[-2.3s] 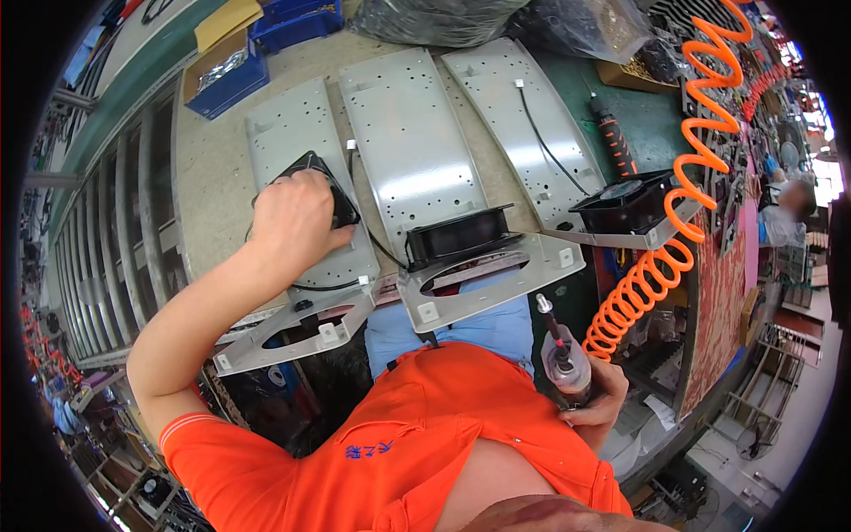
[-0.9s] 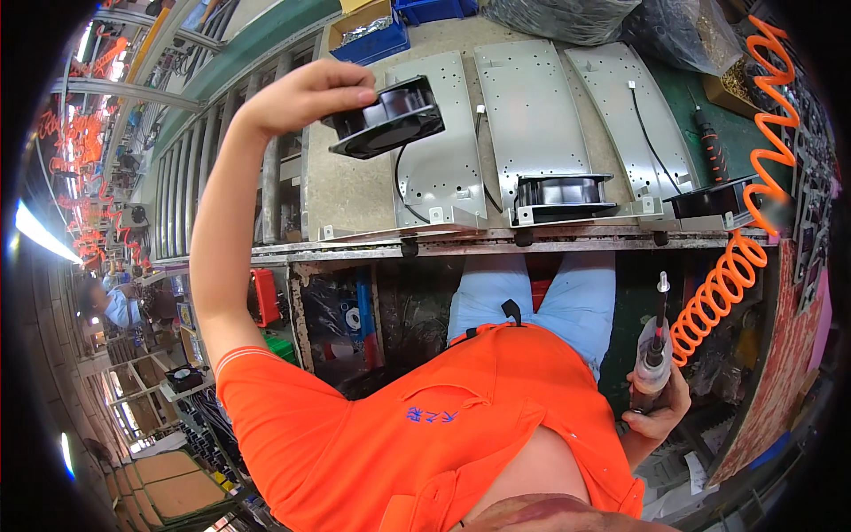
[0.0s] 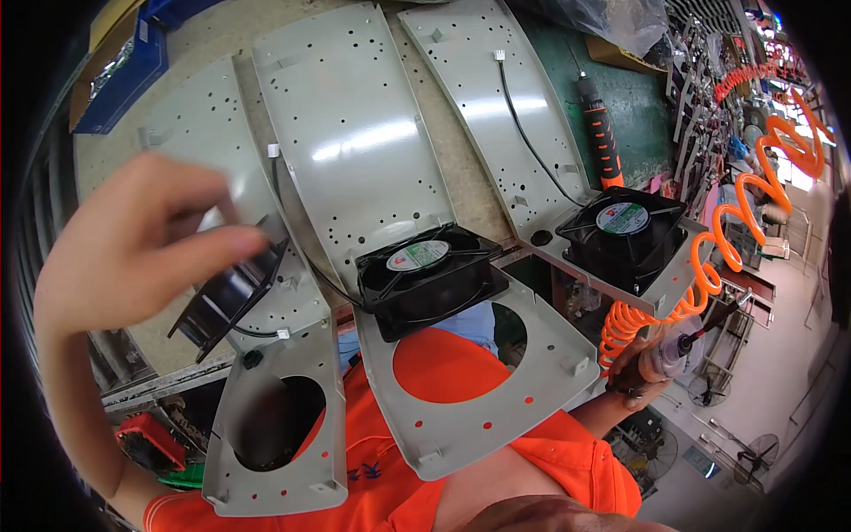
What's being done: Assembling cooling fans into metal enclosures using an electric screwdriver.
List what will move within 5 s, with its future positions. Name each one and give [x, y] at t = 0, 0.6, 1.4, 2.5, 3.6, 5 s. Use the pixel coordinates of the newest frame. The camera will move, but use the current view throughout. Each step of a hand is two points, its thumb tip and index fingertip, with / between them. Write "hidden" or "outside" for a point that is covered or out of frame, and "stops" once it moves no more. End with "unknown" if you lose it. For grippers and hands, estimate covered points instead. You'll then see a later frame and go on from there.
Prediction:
power screwdriver with clear plastic sleeve: [661, 360] [652, 347] [627, 351] [666, 358] [577, 382] [459, 364]
black square cooling fan: [428, 279] [414, 234] [444, 113] hidden [370, 147] [370, 147]
left hand: [249, 255]/[217, 253] [422, 159]/[372, 192] [436, 135]/[373, 143] [534, 198]/[530, 188] outside [155, 477]/[164, 459]
right hand: [609, 412]/[636, 357] [614, 383]/[632, 325] [599, 400]/[635, 332] [622, 399]/[634, 354] [571, 431]/[579, 370] [480, 401]/[473, 345]

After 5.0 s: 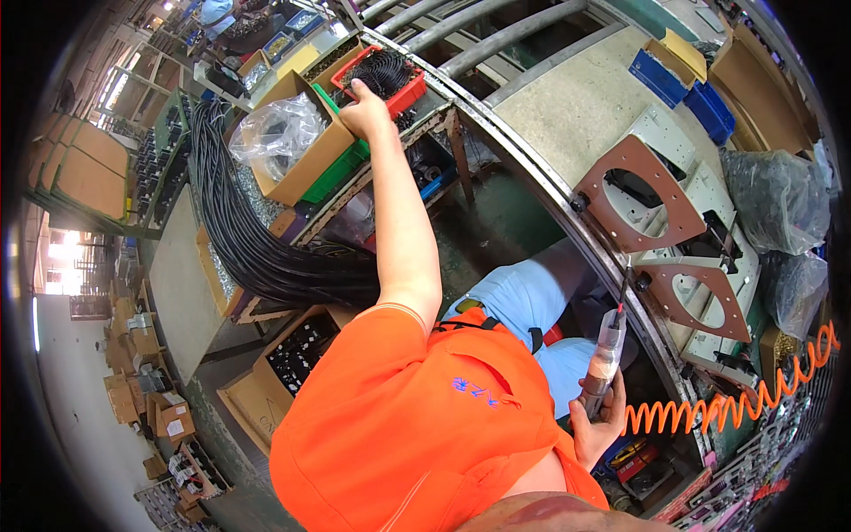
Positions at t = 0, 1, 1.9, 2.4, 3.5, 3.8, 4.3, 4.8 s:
power screwdriver with clear plastic sleeve: [602, 364] [606, 360] [599, 434] [625, 410] [645, 407] [662, 414] [659, 425] [642, 435]
black square cooling fan: [707, 239] [707, 239] [707, 239] [707, 239] [707, 239] [707, 239] [707, 239] [713, 262]
round black wire fan grille: hidden [382, 73] [684, 327] [691, 297] [694, 295] [706, 309] [713, 323] [713, 323]
bent metal enclosure with round cutout: [698, 279] [698, 279] [698, 279] [698, 279] [698, 279] [713, 289] [717, 315] [717, 315]
left hand: [354, 80]/[364, 101] [357, 77]/[368, 83] [654, 306]/[652, 300] [660, 274]/[656, 267] [662, 269]/[653, 238] [671, 285]/[677, 262] [766, 238]/[749, 213] [743, 272]/[717, 254]
right hand: [570, 402]/[614, 370] [577, 400]/[620, 362] [562, 455]/[608, 443] [591, 431]/[634, 419] [631, 442]/[645, 409] [645, 447]/[661, 419] [647, 452]/[660, 425] [624, 453]/[647, 437]

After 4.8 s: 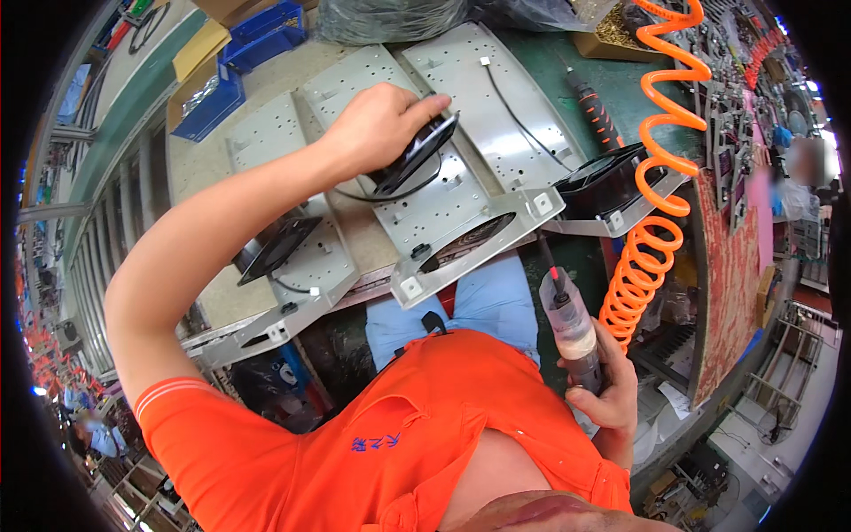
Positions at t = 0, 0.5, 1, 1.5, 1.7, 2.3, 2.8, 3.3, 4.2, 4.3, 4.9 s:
power screwdriver with clear plastic sleeve: [576, 340] [586, 352] [588, 352] [591, 349] [594, 349] [590, 345] [566, 379] [541, 386] [537, 367] [536, 366] [524, 365]
black square cooling fan: [414, 150] [474, 218] [493, 217] [491, 221] [490, 222] [477, 233] [454, 206] stops
left hand: [449, 102]/[409, 131] [518, 173]/[456, 195] [520, 182]/[462, 207] [523, 185]/[464, 206] [524, 185]/[462, 206] [529, 187]/[474, 201] [335, 343]/[351, 324] [434, 305]/[464, 308] [456, 273]/[472, 279] [452, 266]/[466, 266] [424, 259]/[417, 253]
right hand: [568, 393]/[588, 321] [567, 403]/[597, 336] [570, 406]/[600, 335] [578, 407]/[602, 330] [577, 405]/[606, 328] [575, 404]/[604, 327] [558, 426]/[581, 362] [548, 431]/[558, 374] [538, 413]/[556, 359] [537, 412]/[556, 357] [525, 412]/[543, 349]

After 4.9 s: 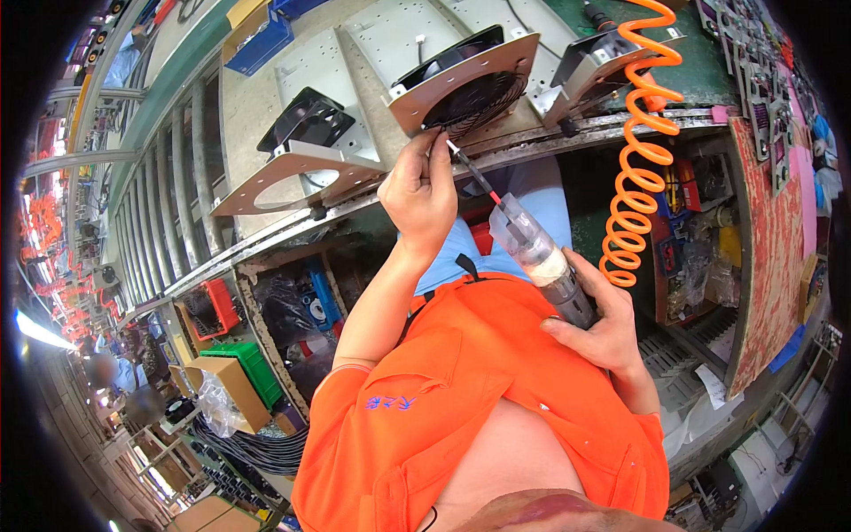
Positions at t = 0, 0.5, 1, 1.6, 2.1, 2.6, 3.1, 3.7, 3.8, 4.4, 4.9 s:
power screwdriver with clear plastic sleeve: [547, 267] [528, 264] [520, 257] [499, 252] [499, 255] [499, 255] [499, 263] [503, 264] [502, 267] [498, 258] [544, 300]
black square cooling fan: [448, 61] [448, 61] [448, 61] [472, 92] [458, 90] [461, 92] [459, 92] [464, 94] [465, 92] [471, 94] [455, 93]
left hand: [442, 140]/[435, 134] [436, 144]/[432, 137] [429, 155]/[420, 143] [455, 81]/[421, 78] [424, 64]/[417, 68] [421, 63]/[417, 74] [427, 64]/[420, 74] [440, 70]/[433, 74] [440, 68]/[431, 72] [456, 63]/[437, 75] [408, 206]/[427, 209]
right hand: [547, 327]/[569, 252] [523, 326]/[550, 248] [526, 321]/[538, 244] [505, 318]/[518, 244] [504, 321]/[520, 242] [503, 321]/[521, 241] [502, 331]/[521, 245] [525, 331]/[520, 257] [524, 332]/[519, 260] [514, 333]/[514, 263] [543, 355]/[562, 284]

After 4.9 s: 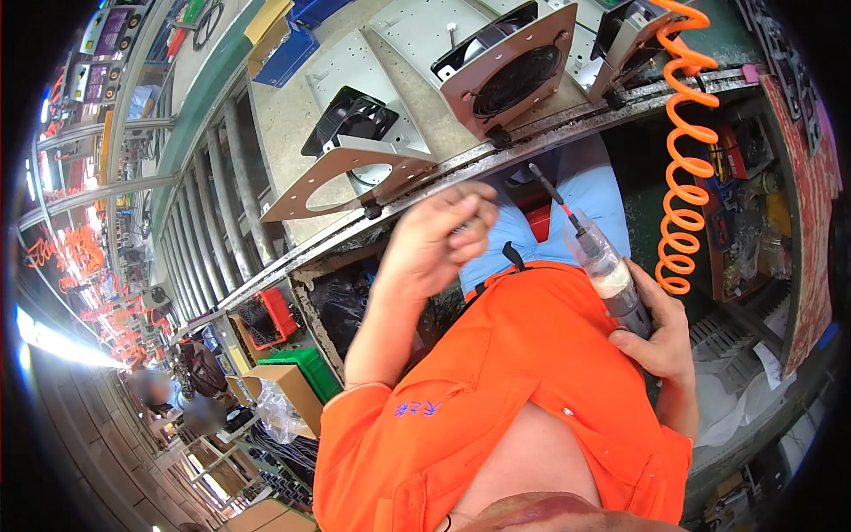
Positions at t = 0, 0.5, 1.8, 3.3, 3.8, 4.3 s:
power screwdriver with clear plastic sleeve: [610, 281] [602, 279] [585, 251] [569, 213] [567, 214] [556, 225]
left hand: [469, 192]/[488, 194] [482, 170]/[517, 183] [476, 142]/[497, 159] [461, 143]/[464, 124] [452, 138]/[457, 127] [401, 101]/[449, 122]
right hand: [612, 338]/[627, 263] [612, 334]/[615, 262] [597, 305]/[606, 236] [577, 267]/[585, 197] [579, 265]/[585, 199] [570, 275]/[567, 217]

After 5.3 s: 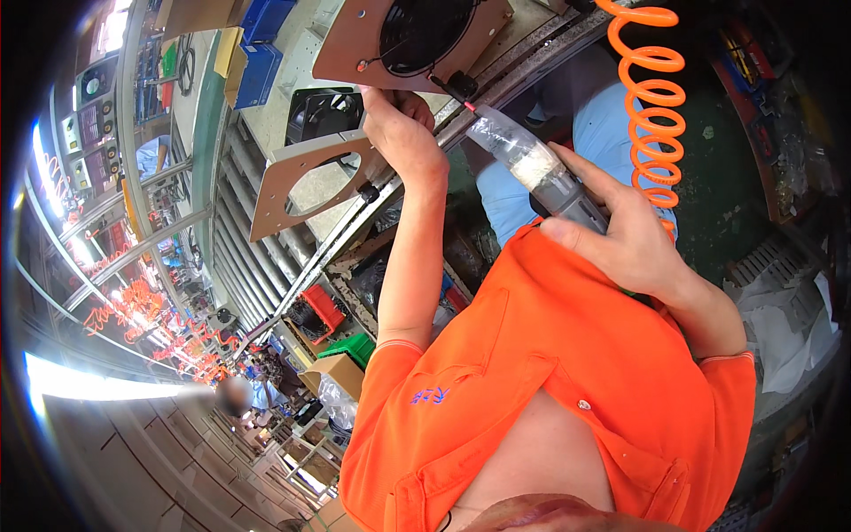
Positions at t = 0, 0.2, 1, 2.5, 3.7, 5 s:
power screwdriver with clear plastic sleeve: [535, 166] [548, 171] [632, 213] [625, 133] [628, 77] [620, 98]
left hand: [362, 82]/[403, 96] [394, 102]/[407, 94] [466, 98]/[501, 105] [454, 41]/[468, 30] [468, 34]/[482, 33] [437, 17]/[441, 6]
right hand: [552, 224]/[554, 154] [574, 236]/[574, 156] [654, 284]/[648, 192] [646, 206]/[643, 120] [692, 75]/[644, 104] [638, 158]/[634, 76]

